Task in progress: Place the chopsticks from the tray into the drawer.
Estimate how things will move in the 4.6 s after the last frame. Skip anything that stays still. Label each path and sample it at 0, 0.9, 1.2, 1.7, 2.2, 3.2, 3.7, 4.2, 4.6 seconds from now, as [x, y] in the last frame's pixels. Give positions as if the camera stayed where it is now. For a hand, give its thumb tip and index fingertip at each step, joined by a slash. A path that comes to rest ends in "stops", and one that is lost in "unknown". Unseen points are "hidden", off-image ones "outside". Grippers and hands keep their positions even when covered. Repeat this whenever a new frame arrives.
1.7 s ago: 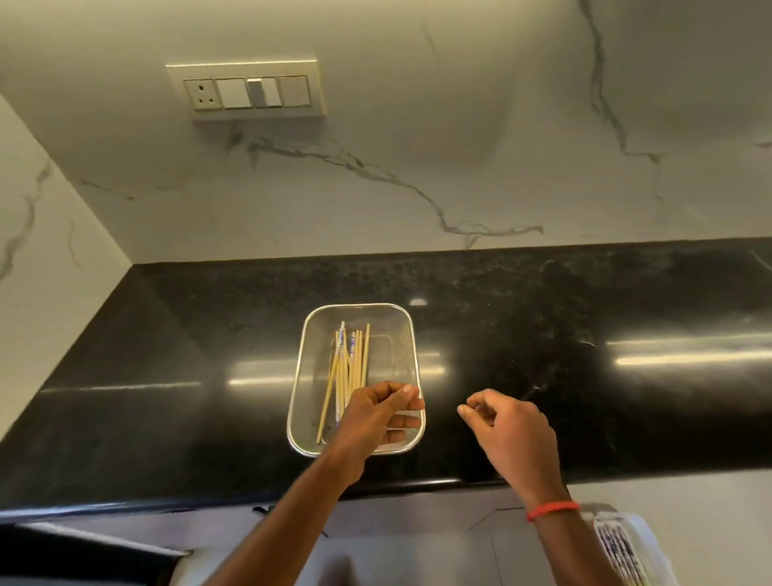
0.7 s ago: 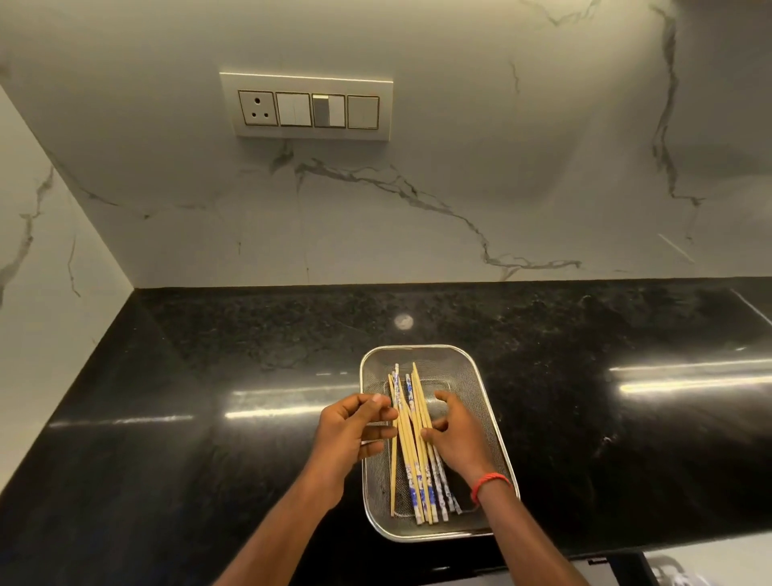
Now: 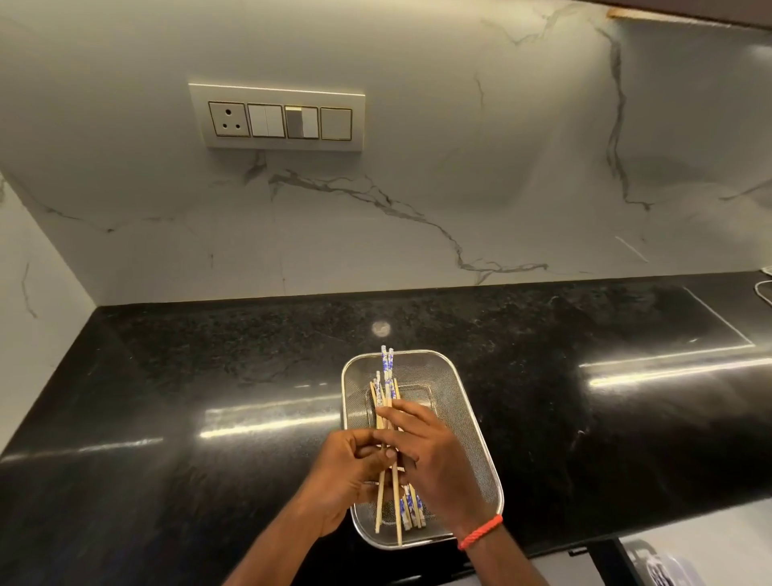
bunch of wooden chopsticks with blue-white tops: [388, 441] [367, 432] [377, 429] [377, 425] [382, 424] [457, 456] [551, 501] outside outside
left hand: [392, 460]/[398, 450] [374, 446]/[380, 434] [383, 444]/[388, 432] [380, 432]/[390, 427] [385, 433]/[391, 425] [454, 476]/[462, 470] [553, 523]/[561, 518] outside outside
right hand: [392, 442]/[372, 426] [411, 424]/[408, 424] [405, 428]/[403, 427] [404, 412]/[395, 397] [385, 430]/[391, 417] [464, 425]/[460, 420] [567, 474]/[559, 466] [712, 570]/[707, 554] outside

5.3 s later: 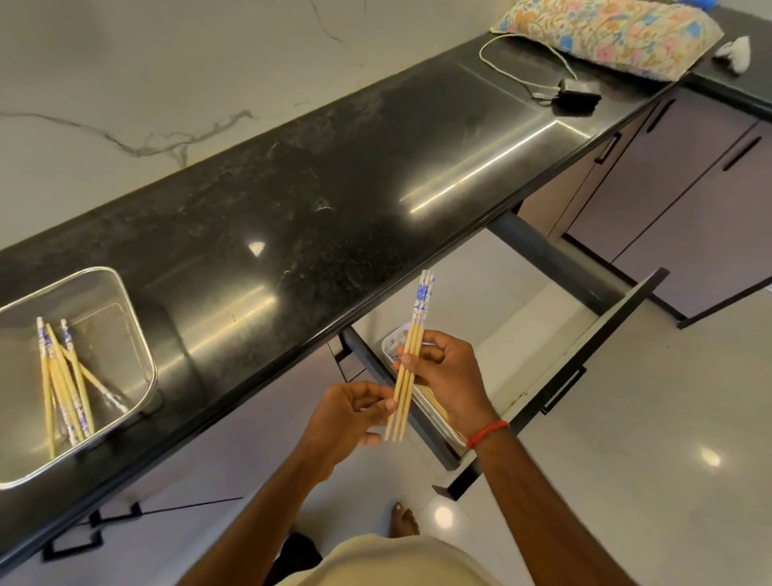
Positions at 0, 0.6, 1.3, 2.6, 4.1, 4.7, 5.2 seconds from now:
bunch of wooden chopsticks with blue-white tops: [410, 356] [439, 383] hidden hidden hidden hidden hidden
left hand: [390, 399]/[395, 398] [372, 399]/[380, 403] [373, 417]/[381, 423] [355, 434]/[364, 443] [317, 437]/[326, 445] [203, 371]/[218, 374] [85, 341]/[109, 343]
right hand: [408, 356]/[406, 339] [446, 372]/[439, 368] [442, 374]/[437, 373] [446, 396]/[441, 390] [441, 396]/[444, 395] [328, 339]/[340, 342] [172, 309]/[184, 310]

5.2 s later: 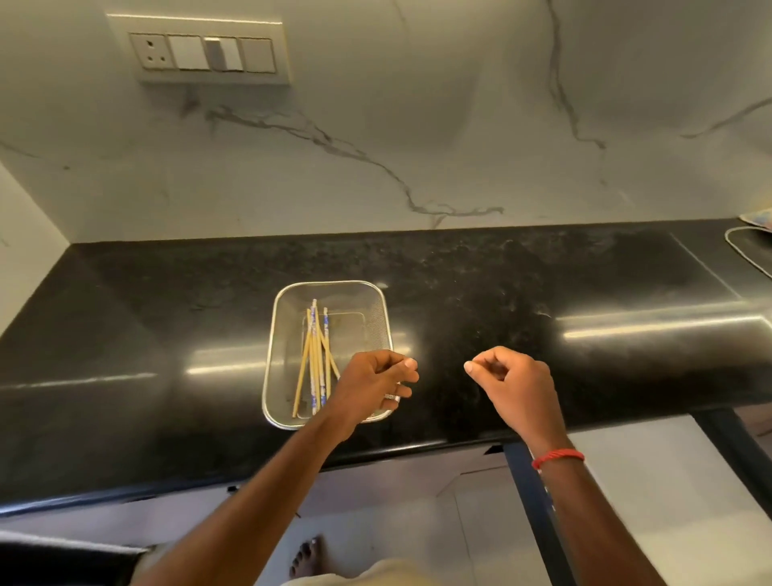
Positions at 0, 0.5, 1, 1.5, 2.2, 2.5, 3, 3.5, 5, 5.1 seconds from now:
bunch of wooden chopsticks with blue-white tops: hidden hidden hidden [303, 338] [264, 339] [270, 341] [285, 358] [284, 357] [308, 368] [320, 372]
left hand: [406, 357]/[411, 365] [305, 329]/[314, 335] [279, 326]/[288, 330] [289, 337]/[298, 339] [266, 335]/[276, 333] [271, 335]/[283, 336] [285, 343]/[300, 351] [284, 348]/[295, 350] [309, 362]/[322, 362] [319, 367]/[332, 366]
right hand: [466, 363]/[470, 367] [342, 340]/[349, 341] [318, 373]/[324, 359] [301, 364]/[310, 341] [310, 379]/[314, 357] [321, 362]/[324, 345] [299, 324]/[287, 315] [313, 336]/[316, 315] [314, 344]/[327, 327] [326, 347]/[341, 327]

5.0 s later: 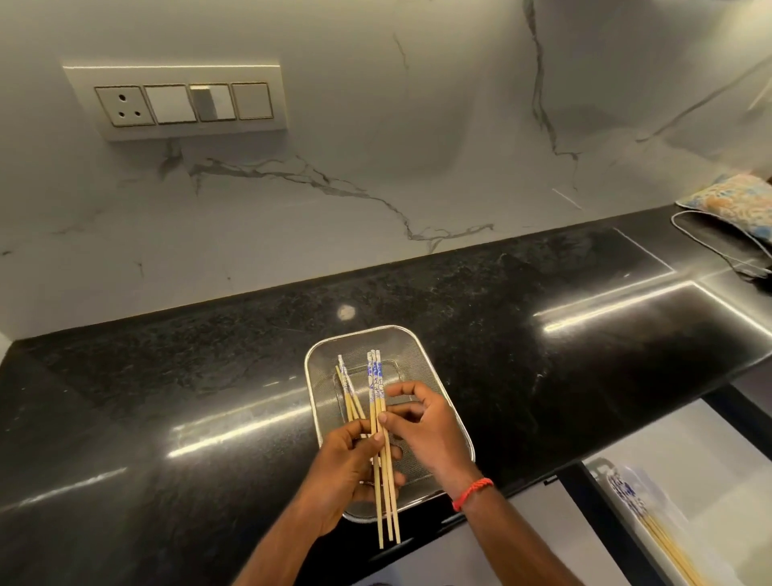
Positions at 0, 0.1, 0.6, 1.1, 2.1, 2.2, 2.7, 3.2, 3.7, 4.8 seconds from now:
bunch of wooden chopsticks with blue-white tops: [382, 445] [396, 446] [449, 446] [508, 455] [673, 509] [680, 514] [725, 531] [747, 513] [675, 540] hidden
left hand: [382, 438]/[393, 433] [394, 440]/[404, 435] [449, 446]/[460, 443] [510, 453]/[518, 449] [673, 543]/[680, 541] [679, 550]/[681, 549] [723, 579]/[730, 578] [709, 553]/[711, 560] [668, 547]/[664, 554] [666, 541]/[668, 552]
right hand: [383, 416]/[390, 393] [397, 417]/[406, 389] [447, 422]/[465, 387] [507, 436]/[511, 409] [669, 489]/[664, 472] [677, 497]/[677, 480] [723, 521]/[715, 504] [738, 513]/[734, 502] [674, 541]/[671, 541] [685, 540]/[679, 547]

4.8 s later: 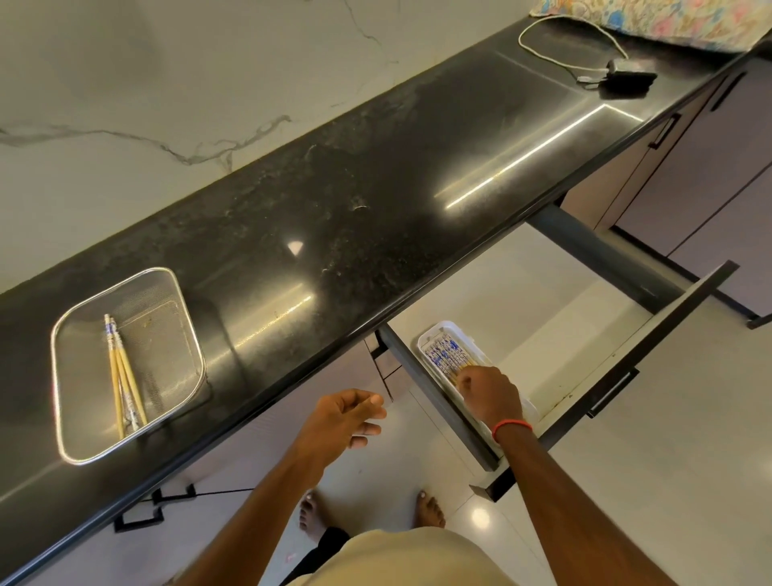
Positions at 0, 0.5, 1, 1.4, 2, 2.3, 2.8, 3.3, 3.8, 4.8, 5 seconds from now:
bunch of wooden chopsticks with blue-white tops: [123, 376] [123, 376] [123, 376] [123, 376] [123, 376] [123, 377] [82, 372] [44, 393] [48, 391] [59, 394] [62, 397]
left hand: [374, 394]/[382, 402] [317, 373]/[328, 378] [162, 343]/[183, 342] [55, 358]/[81, 355] [10, 384]/[32, 378] [2, 375]/[26, 371] [36, 366]/[57, 359] [9, 381]/[19, 374] [22, 381]/[23, 369] [37, 392]/[47, 381] [35, 394]/[44, 383]
right hand: [461, 379]/[460, 385] [378, 322]/[382, 320] [227, 319]/[228, 316] [109, 350]/[114, 346] [104, 378]/[110, 357] [103, 385]/[104, 352] [50, 384]/[56, 353] [75, 394]/[81, 373] [92, 387]/[83, 366] [34, 390]/[47, 383] [65, 377]/[89, 362]

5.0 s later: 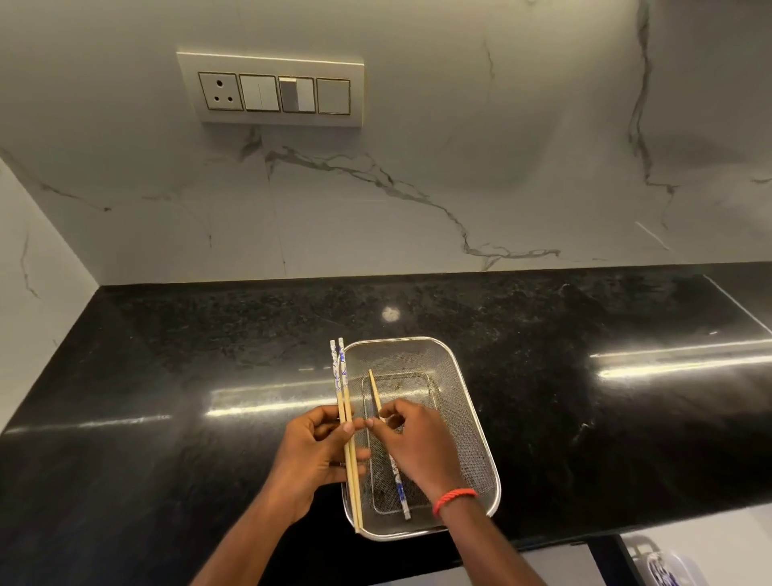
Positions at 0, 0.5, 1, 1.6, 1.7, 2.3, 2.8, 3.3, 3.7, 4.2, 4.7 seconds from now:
bunch of wooden chopsticks with blue-white tops: [349, 435] [356, 439] [381, 443] [441, 474] [467, 482] [620, 547] outside outside outside outside outside
left hand: [349, 429]/[350, 417] [359, 432]/[359, 419] [385, 436]/[386, 423] [441, 470]/[443, 439] [460, 479]/[464, 447] [590, 549]/[593, 508] outside outside outside outside outside
right hand: [368, 421]/[380, 413] [398, 405]/[397, 400] [394, 423]/[392, 411] [445, 440]/[462, 418] [467, 447]/[485, 426] [594, 499]/[616, 466] outside/[765, 585] outside outside outside outside

